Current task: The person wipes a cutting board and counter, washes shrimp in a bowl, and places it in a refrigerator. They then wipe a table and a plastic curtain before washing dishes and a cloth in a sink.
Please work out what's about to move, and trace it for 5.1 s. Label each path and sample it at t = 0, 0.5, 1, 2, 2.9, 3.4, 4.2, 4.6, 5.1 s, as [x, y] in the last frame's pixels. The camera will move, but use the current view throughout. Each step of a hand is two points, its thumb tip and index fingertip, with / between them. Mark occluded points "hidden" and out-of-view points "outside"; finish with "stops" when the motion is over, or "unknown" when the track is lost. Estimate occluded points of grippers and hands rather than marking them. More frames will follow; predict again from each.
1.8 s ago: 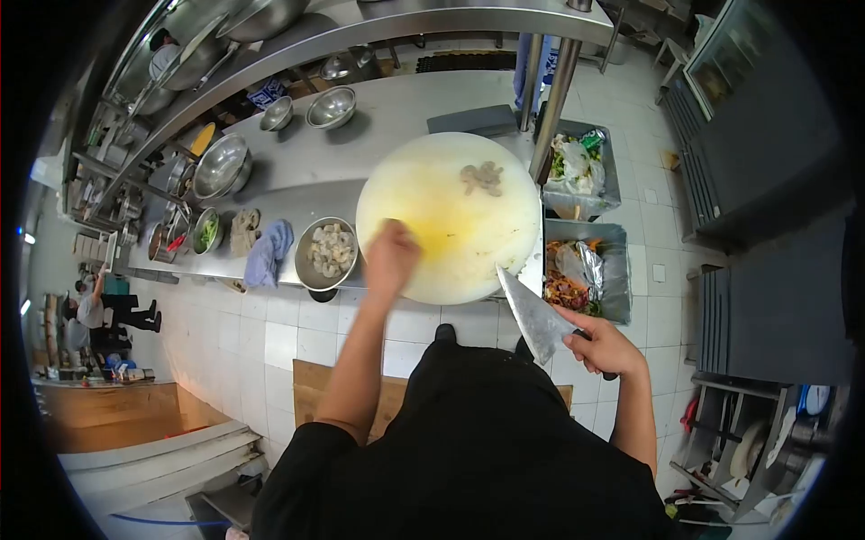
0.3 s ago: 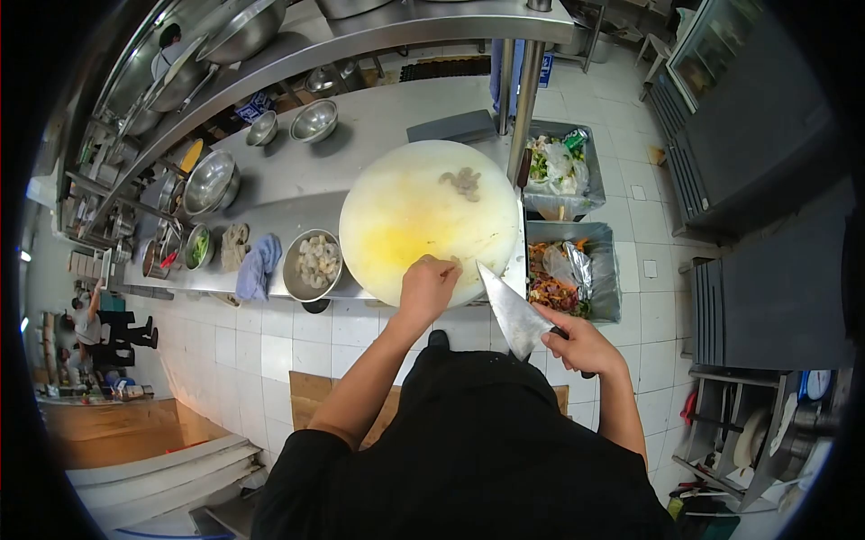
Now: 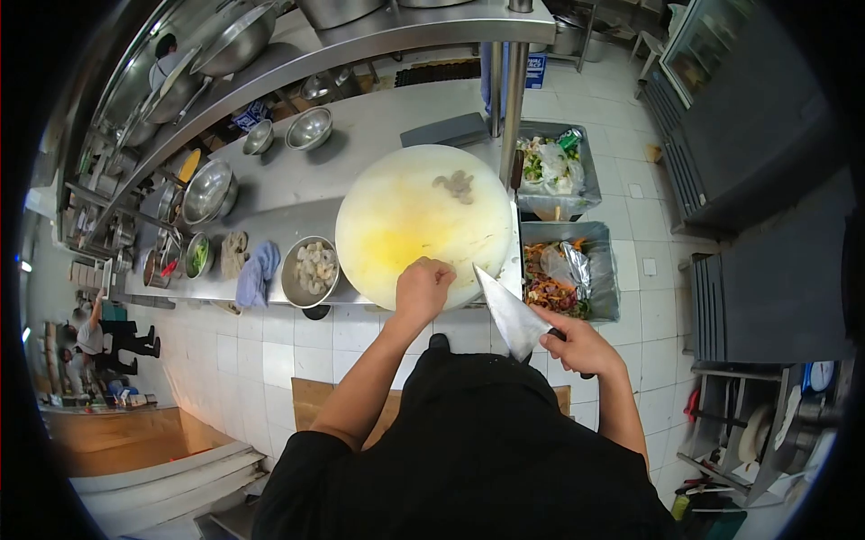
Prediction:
large kitchen knife: [516, 319] [516, 327] [488, 293] [521, 317] [514, 314] [489, 299] [527, 324] [515, 323] [508, 318]
left hand: [451, 272]/[447, 271] [520, 244]/[512, 233] [445, 270]/[443, 268] [326, 251]/[322, 247] [452, 274]/[445, 268] [452, 273]/[447, 268] [333, 247]/[325, 243] [469, 201]/[477, 186] [455, 283]/[451, 273]
right hand: [545, 335]/[533, 302] [539, 344]/[528, 310] [514, 310]/[506, 280] [550, 335]/[538, 303] [539, 334]/[532, 301] [517, 314]/[507, 283] [556, 339]/[544, 307] [543, 342]/[533, 310] [538, 337]/[529, 304]

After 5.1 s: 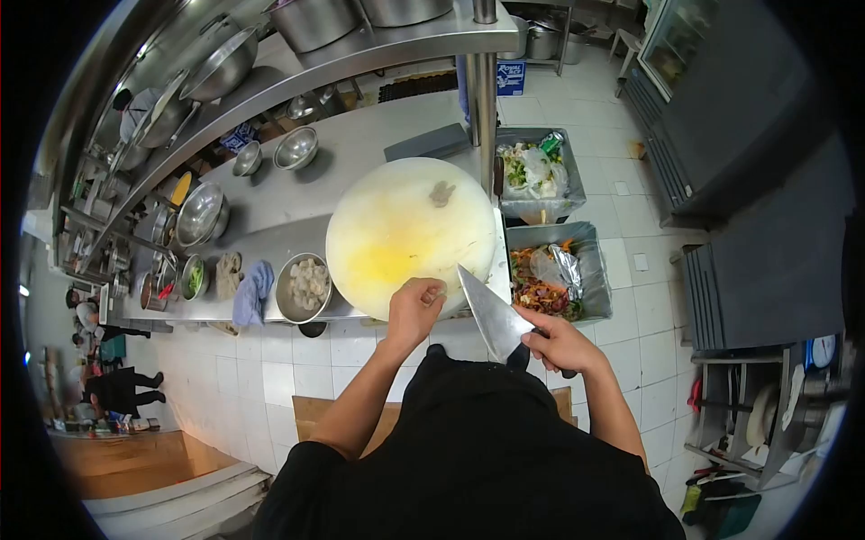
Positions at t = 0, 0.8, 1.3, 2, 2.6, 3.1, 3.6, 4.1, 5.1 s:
large kitchen knife: [496, 320] [512, 341] [491, 325] [483, 320] [476, 323] [551, 298] [549, 304] [471, 294] [504, 318]
raw peeled shrimp: hidden hidden hidden hidden [422, 202] [428, 252] [434, 274] [431, 276] hidden
left hand: [442, 290]/[438, 280] [435, 284]/[432, 279] [429, 286]/[419, 276] [407, 288]/[401, 278] [425, 204]/[424, 187] [432, 257]/[428, 245] [433, 273]/[427, 270] [431, 274]/[429, 269] [323, 256]/[319, 253]
right hand: [526, 336]/[515, 305] [546, 348]/[527, 323] [525, 336]/[511, 307] [513, 326]/[499, 299] [504, 332]/[488, 306] [565, 323]/[567, 298] [565, 331]/[564, 301] [499, 307]/[489, 278] [532, 330]/[520, 301]

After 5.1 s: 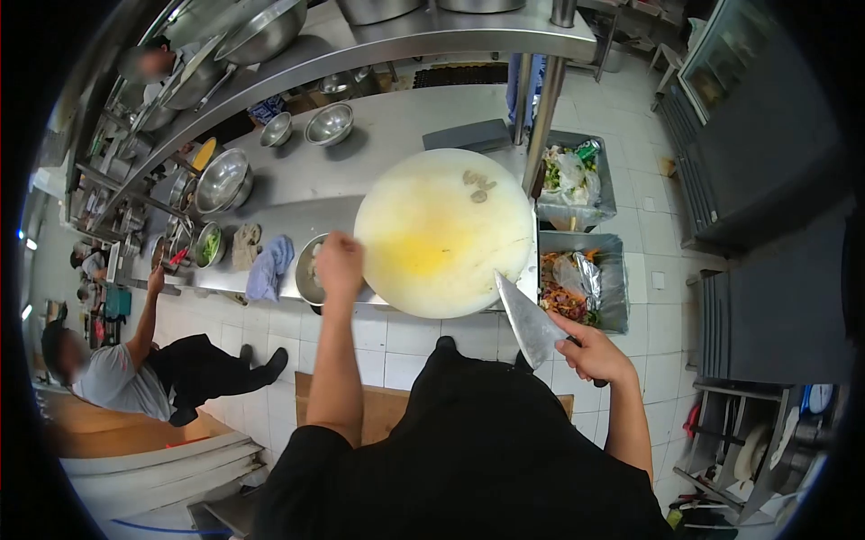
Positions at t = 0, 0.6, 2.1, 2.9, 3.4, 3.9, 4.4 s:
large kitchen knife: [534, 327] [535, 329] [538, 319] [539, 325] [512, 301] [550, 329] [532, 321]
left hand: [353, 241]/[349, 236] [484, 214]/[480, 205] [343, 247]/[337, 243] [484, 249]/[478, 253] [474, 272]/[470, 265] [476, 267]/[475, 257] [365, 217]/[357, 208]
right hand: [561, 342]/[551, 311] [564, 348]/[555, 316] [566, 341]/[555, 308] [563, 343]/[557, 312] [540, 320]/[531, 290] [578, 347]/[566, 315] [562, 339]/[552, 307]

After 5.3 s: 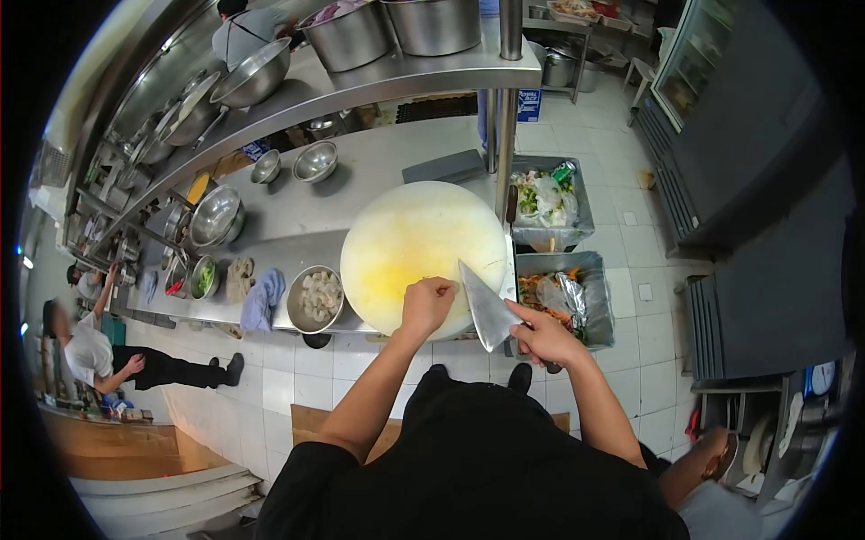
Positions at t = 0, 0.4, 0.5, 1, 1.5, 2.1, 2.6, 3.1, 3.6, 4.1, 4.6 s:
large kitchen knife: [491, 312] [490, 320] [495, 335] [497, 328] [372, 323] [475, 283] [462, 256] [547, 298] [638, 324] [621, 321] [609, 307]
blue cloth: [262, 300] [262, 300] [262, 300] [262, 300] [262, 294] [296, 215] [358, 204] [371, 236] [486, 213] [494, 269] [493, 290]
left hand: [452, 287]/[450, 284] [452, 283]/[450, 282] [451, 282]/[449, 281] [389, 269]/[387, 265] [261, 284]/[239, 289] [291, 219]/[283, 211] [351, 206]/[344, 196] [379, 259]/[376, 241] [486, 222]/[478, 199] [500, 289]/[506, 284] [503, 307]/[495, 297]
right hand: [514, 328]/[507, 300] [515, 334]/[506, 307] [522, 347]/[509, 321] [524, 350]/[515, 319] [397, 337]/[384, 307] [495, 315]/[488, 277] [476, 273]/[481, 245] [565, 324]/[562, 291] [648, 348]/[653, 321] [633, 344]/[635, 318] [622, 327]/[622, 302]

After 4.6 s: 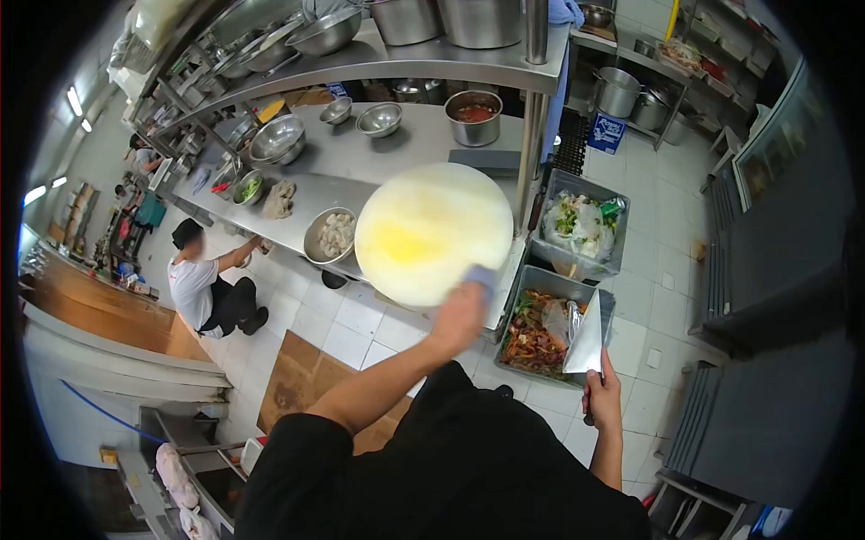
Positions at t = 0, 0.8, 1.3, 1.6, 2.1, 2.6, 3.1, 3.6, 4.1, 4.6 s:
large kitchen knife: [587, 344] [589, 389] [575, 360] [568, 381] [518, 266] [493, 309] [414, 216] [420, 283] [582, 352] [563, 455]
blue cloth: [480, 282] [505, 333] [386, 193] [467, 184] [513, 326] [326, 267] [307, 237] [290, 234] [385, 220] [397, 225]
left hand: [481, 300]/[476, 288] [480, 328]/[490, 313] [406, 197]/[388, 189] [491, 209]/[489, 191] [542, 315]/[529, 273] [319, 237]/[336, 230] [330, 236]/[323, 235] [306, 234]/[313, 230] [383, 238]/[380, 214] [395, 233]/[386, 224]
right hand: [590, 370]/[603, 345] [590, 414]/[605, 392] [578, 388]/[592, 363] [566, 406]/[583, 385] [540, 354]/[544, 333] [511, 337]/[511, 305] [422, 227]/[427, 202] [434, 296]/[433, 269] [579, 375]/[588, 361] [552, 476]/[565, 457]

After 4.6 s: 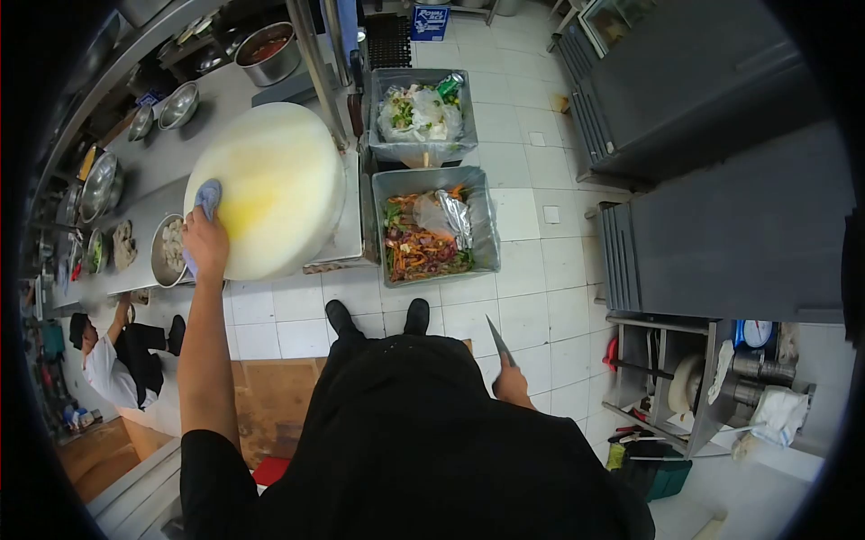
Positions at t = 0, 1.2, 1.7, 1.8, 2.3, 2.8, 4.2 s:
large kitchen knife: [501, 346] [434, 287] [432, 307] [412, 286] [294, 252] [289, 248] [213, 167]
blue cloth: [207, 202] [233, 208] [233, 205] [233, 204] [213, 204] [224, 214] [214, 232]
left hand: [215, 211]/[203, 207] [249, 222]/[226, 203] [249, 221]/[227, 201] [245, 222]/[226, 203] [203, 218]/[201, 198] [198, 203]/[199, 188] [171, 277]/[176, 279]
right hand: [503, 371]/[505, 347] [432, 313]/[436, 287] [440, 341]/[443, 319] [429, 329]/[423, 307] [328, 292]/[314, 268] [319, 284]/[308, 255] [233, 206]/[223, 178]

